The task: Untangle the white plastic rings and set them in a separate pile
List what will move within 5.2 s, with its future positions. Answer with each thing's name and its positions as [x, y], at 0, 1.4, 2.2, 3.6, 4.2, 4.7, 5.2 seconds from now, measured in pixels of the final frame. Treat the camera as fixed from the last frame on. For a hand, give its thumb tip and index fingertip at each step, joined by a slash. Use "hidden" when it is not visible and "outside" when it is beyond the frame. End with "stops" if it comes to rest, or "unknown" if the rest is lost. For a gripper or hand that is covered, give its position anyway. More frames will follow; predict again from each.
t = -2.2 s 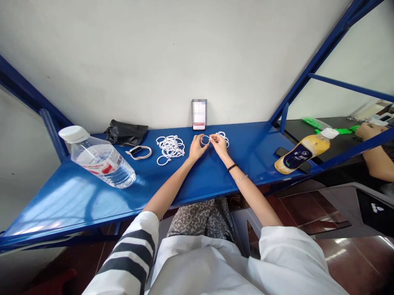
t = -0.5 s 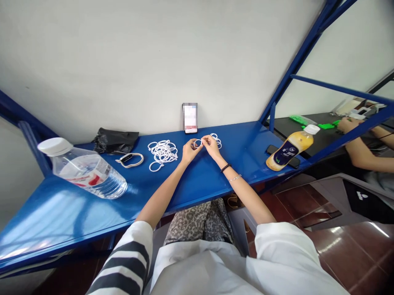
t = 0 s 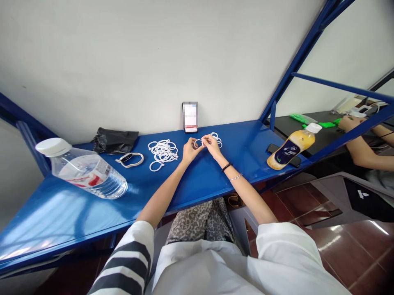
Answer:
left hand: [205, 146]/[197, 142] [203, 142]/[201, 145] [201, 140]/[198, 142] [198, 141]/[198, 142] stops

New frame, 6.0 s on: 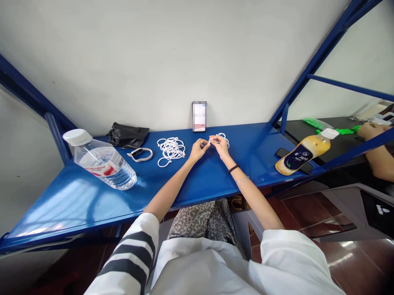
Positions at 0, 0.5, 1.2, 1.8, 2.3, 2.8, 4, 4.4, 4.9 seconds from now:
left hand: [211, 143]/[209, 144] [211, 145]/[205, 138] [209, 143]/[205, 137] [210, 142]/[206, 140] [207, 139]/[202, 138] stops

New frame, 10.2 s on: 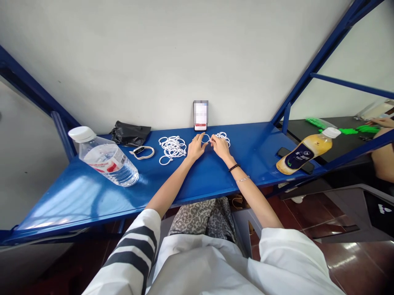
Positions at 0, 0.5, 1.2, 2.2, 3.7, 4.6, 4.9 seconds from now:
left hand: [206, 142]/[205, 133] [204, 138]/[203, 133] [206, 139]/[205, 140] [204, 137]/[204, 143] [212, 144]/[208, 137] stops
right hand: [211, 139]/[209, 141] [211, 136]/[210, 139] [212, 136]/[212, 140] [211, 135]/[207, 132] [212, 136]/[210, 135] stops

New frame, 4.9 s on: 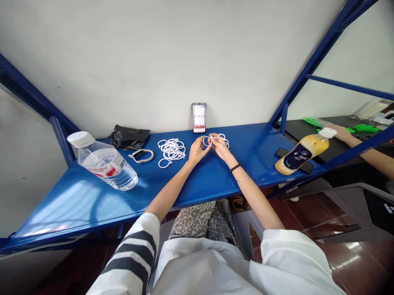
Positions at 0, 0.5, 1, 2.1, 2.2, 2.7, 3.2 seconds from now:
white plastic ring: [207, 142] [207, 142] [208, 141] [223, 140] [222, 140] hidden hidden
left hand: [211, 145]/[206, 137] [211, 146]/[207, 138] [213, 145]/[208, 138] [191, 143]/[192, 139] [192, 144]/[194, 140] [204, 144]/[209, 139] [201, 140]/[199, 134]
right hand: [211, 138]/[210, 137] [211, 139]/[212, 138] [212, 138]/[210, 137] [227, 137]/[223, 136] [225, 138]/[221, 137] [213, 142]/[209, 138] [205, 145]/[204, 136]

